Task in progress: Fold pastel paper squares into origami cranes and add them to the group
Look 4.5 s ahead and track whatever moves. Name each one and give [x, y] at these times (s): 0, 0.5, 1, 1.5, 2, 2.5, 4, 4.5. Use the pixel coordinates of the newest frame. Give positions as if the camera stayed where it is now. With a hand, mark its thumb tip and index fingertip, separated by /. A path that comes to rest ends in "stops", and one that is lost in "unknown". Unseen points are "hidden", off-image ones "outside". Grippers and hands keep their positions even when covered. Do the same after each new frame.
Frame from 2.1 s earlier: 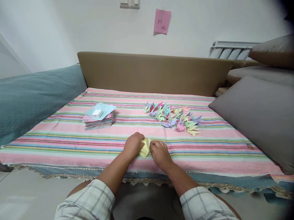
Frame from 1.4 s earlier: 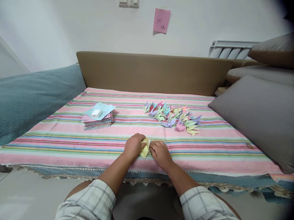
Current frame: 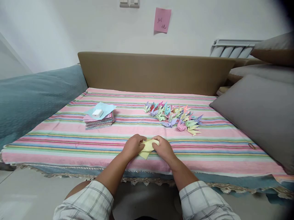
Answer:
left hand: [142, 145]/[146, 140] [136, 147]/[140, 146] [143, 153]/[145, 147] [140, 153]/[143, 150] [138, 154]/[139, 152] [140, 153]/[139, 153] [147, 151]/[146, 141] [147, 150]/[147, 142]
right hand: [154, 143]/[152, 140] [154, 143]/[152, 140] [153, 144]/[151, 140] [152, 144]/[151, 140] [151, 143]/[151, 141] [151, 141]/[150, 142] [151, 152]/[152, 139] [153, 147]/[152, 140]

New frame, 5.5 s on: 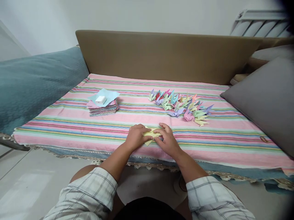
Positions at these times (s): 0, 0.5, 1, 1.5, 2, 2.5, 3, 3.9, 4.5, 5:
left hand: [152, 138]/[151, 130] [149, 141]/[149, 135] [149, 141]/[150, 138] [149, 137]/[145, 138] [147, 138]/[143, 137] [143, 135]/[142, 136] [138, 135]/[136, 133] [149, 148]/[155, 142] stops
right hand: [156, 137]/[154, 131] [154, 137]/[154, 138] [154, 136]/[154, 139] [154, 137]/[155, 138] [153, 137]/[155, 139] [153, 137]/[155, 139] [153, 138]/[155, 139] [159, 135]/[158, 138] [159, 137]/[159, 139] [161, 138]/[162, 139]

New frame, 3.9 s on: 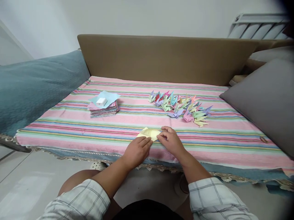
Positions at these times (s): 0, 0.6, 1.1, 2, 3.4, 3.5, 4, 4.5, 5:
left hand: [149, 149]/[154, 143] [149, 149]/[154, 143] [150, 150]/[155, 143] [151, 150]/[156, 141] [151, 145]/[153, 140] [151, 144]/[153, 138] [150, 143]/[152, 141] [149, 146]/[152, 139] [142, 131]/[141, 125]
right hand: [158, 136]/[158, 139] [159, 138]/[158, 140] [161, 139]/[162, 140] [158, 138]/[161, 127] [159, 136]/[156, 132] [159, 136]/[156, 132] [158, 137]/[155, 134] [157, 137]/[151, 134] [155, 137]/[150, 132]

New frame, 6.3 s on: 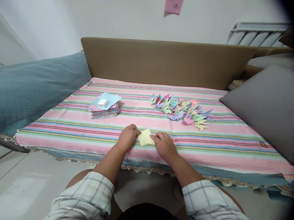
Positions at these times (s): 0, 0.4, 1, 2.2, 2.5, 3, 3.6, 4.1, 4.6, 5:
left hand: [139, 133]/[140, 135] [141, 135]/[146, 131] [148, 144]/[154, 139] [148, 144]/[154, 139] [148, 144]/[155, 139] [148, 143]/[154, 139] [148, 143]/[154, 138] [146, 147]/[149, 136] [139, 141]/[136, 126] [151, 158]/[153, 141]
right hand: [155, 140]/[150, 136] [155, 140]/[150, 136] [158, 142]/[155, 140] [164, 146]/[165, 147] [158, 149]/[155, 138] [162, 150]/[157, 141] [152, 158]/[151, 143] [157, 157]/[154, 145] [158, 157]/[154, 145] [160, 156]/[155, 145]

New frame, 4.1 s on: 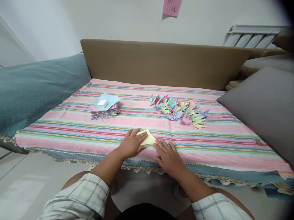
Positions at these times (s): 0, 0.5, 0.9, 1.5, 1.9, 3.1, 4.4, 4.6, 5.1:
left hand: [145, 147]/[148, 135] [138, 141]/[135, 126] [150, 157]/[153, 140] [147, 148]/[150, 141] [145, 142]/[152, 138] [144, 135]/[145, 124] [144, 140]/[147, 135] [147, 141]/[148, 138] [150, 152]/[149, 141]
right hand: [156, 157]/[153, 144] [158, 157]/[153, 144] [159, 155]/[154, 145] [166, 146]/[163, 143] [161, 145]/[161, 134] [154, 141]/[150, 138] [152, 141]/[150, 136] stops

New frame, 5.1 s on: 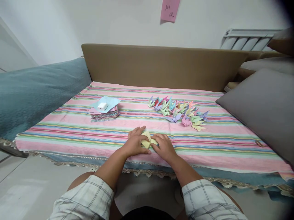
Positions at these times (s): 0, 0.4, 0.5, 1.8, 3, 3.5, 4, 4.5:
left hand: [150, 154]/[149, 143] [148, 148]/[148, 147] [148, 148]/[148, 146] [150, 146]/[151, 142] [150, 143]/[149, 143] [149, 146]/[147, 145] [146, 147]/[147, 144] [149, 155]/[147, 143]
right hand: [152, 143]/[150, 137] [152, 144]/[150, 137] [151, 144]/[150, 137] [154, 143]/[151, 140] [154, 144]/[153, 142] [155, 143]/[154, 133] [153, 145]/[149, 145] [155, 148]/[149, 146]

